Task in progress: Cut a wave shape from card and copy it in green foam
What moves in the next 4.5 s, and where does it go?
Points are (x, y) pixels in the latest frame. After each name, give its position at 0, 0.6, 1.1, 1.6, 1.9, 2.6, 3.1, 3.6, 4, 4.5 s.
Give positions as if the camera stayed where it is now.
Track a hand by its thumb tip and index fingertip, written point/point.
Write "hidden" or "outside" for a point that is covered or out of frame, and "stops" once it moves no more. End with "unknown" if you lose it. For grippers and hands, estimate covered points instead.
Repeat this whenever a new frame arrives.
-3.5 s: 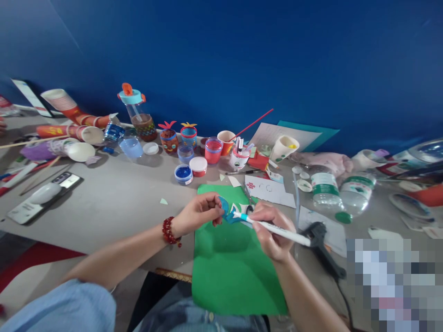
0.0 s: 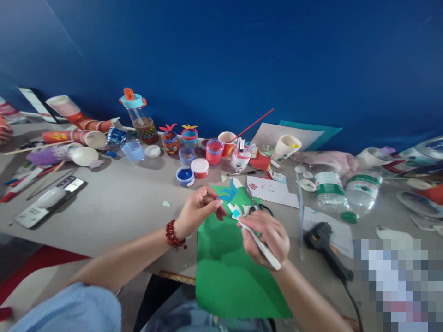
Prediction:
white marker with cyan band: (255, 238) (245, 231) (248, 232) (252, 229) (254, 229) (254, 230) (257, 228) (255, 229) (255, 230) (273, 218)
right hand: (246, 226)/(241, 222) (239, 223)/(233, 219) (240, 221)/(234, 217) (244, 220)/(238, 217) (247, 220)/(241, 216) (248, 220)/(242, 217) (249, 220)/(243, 215) (249, 221)/(243, 216) (249, 220)/(242, 217) (262, 216)/(258, 205)

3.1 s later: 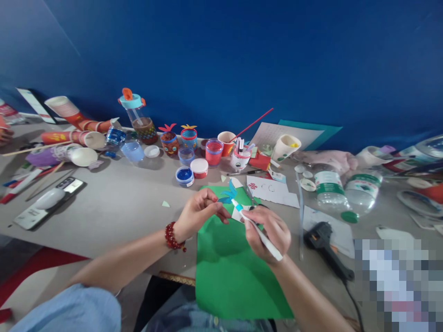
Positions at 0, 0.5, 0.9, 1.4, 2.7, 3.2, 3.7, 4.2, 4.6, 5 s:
white marker with cyan band: (256, 229) (255, 229) (255, 231) (273, 218) (262, 208) (272, 216) (271, 216) (272, 215) (276, 213) (278, 211)
blue leafy cutout: (228, 194) (229, 193) (229, 195) (231, 197) (225, 207) (224, 210) (225, 211) (226, 214) (226, 217) (228, 219)
left hand: (224, 203)/(216, 203) (224, 203)/(215, 203) (224, 203)/(216, 203) (223, 204)/(218, 204) (223, 204)/(220, 203) (222, 204)/(221, 203) (224, 206)/(221, 206) (225, 208)/(221, 208) (227, 209)/(222, 210) (229, 213)/(223, 213)
right hand: (248, 220)/(243, 216) (249, 221)/(243, 216) (248, 221)/(242, 218) (261, 216)/(257, 205) (252, 207)/(249, 197) (260, 214)/(258, 212) (259, 212)/(257, 211) (261, 213)/(258, 212) (266, 211)/(264, 210) (268, 210)/(265, 208)

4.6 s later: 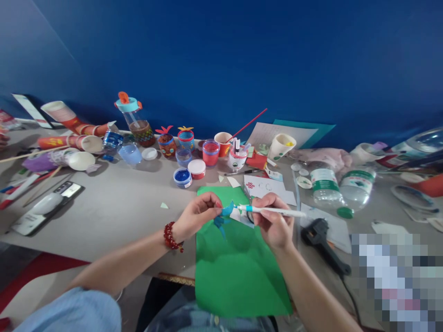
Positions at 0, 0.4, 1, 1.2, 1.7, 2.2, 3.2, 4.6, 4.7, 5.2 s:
white marker with cyan band: (271, 210) (273, 209) (272, 208) (271, 208) (273, 209) (247, 208) (248, 232) (251, 230) stops
right hand: (262, 209)/(260, 208) (264, 208)/(261, 206) (264, 208)/(262, 206) (266, 208)/(263, 207) (263, 204)/(259, 201) (235, 213)/(235, 199) (242, 228)/(234, 224) (245, 225)/(238, 220) stops

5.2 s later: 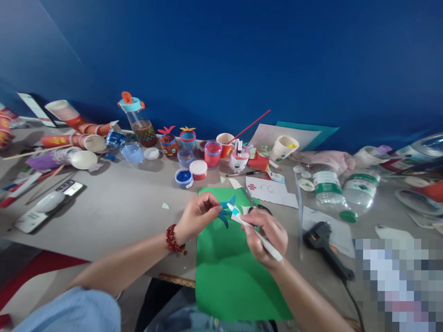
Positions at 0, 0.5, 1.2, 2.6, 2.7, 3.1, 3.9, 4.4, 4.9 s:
white marker with cyan band: (255, 231) (254, 230) (258, 228) (268, 220) (268, 218) (270, 207) (260, 225) (265, 223) (267, 222)
right hand: (249, 226)/(241, 221) (250, 225)/(243, 220) (253, 222)/(247, 217) (260, 216)/(254, 211) unknown

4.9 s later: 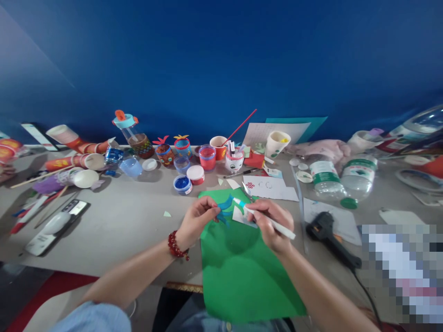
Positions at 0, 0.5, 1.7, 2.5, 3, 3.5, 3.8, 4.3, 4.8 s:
white marker with cyan band: (264, 219) (264, 222) (265, 222) (261, 222) (256, 207) (254, 207) (253, 209) (252, 206) (270, 202)
blue leafy cutout: (224, 208) (225, 209) (225, 210) (224, 209) (220, 199) (224, 203) (224, 206) (226, 207) (239, 196)
left hand: (221, 208)/(217, 210) (222, 208)/(217, 210) (222, 208)/(218, 210) (222, 208)/(217, 210) (214, 200)/(210, 201) (221, 208)/(216, 206) (225, 212)/(219, 210) (222, 206)/(219, 204) (209, 189)/(208, 186)
right hand: (256, 214)/(248, 212) (256, 214)/(247, 215) (256, 216)/(246, 216) (255, 213)/(248, 210) (242, 210)/(242, 198) (240, 211)/(244, 198) (239, 213)/(243, 200) (239, 211)/(241, 199) (254, 203)/(258, 194)

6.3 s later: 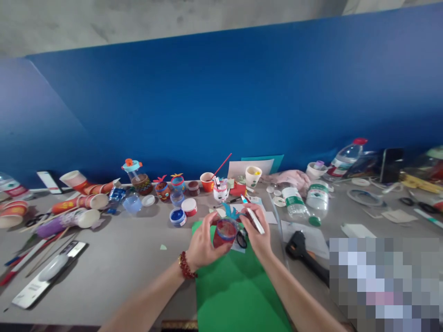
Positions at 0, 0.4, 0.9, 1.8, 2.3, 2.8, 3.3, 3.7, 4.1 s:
left hand: (229, 244)/(218, 213) (229, 243)/(216, 212) (228, 244)/(216, 212) (231, 247)/(214, 210) (233, 250)/(214, 209) (233, 253)/(215, 211) stops

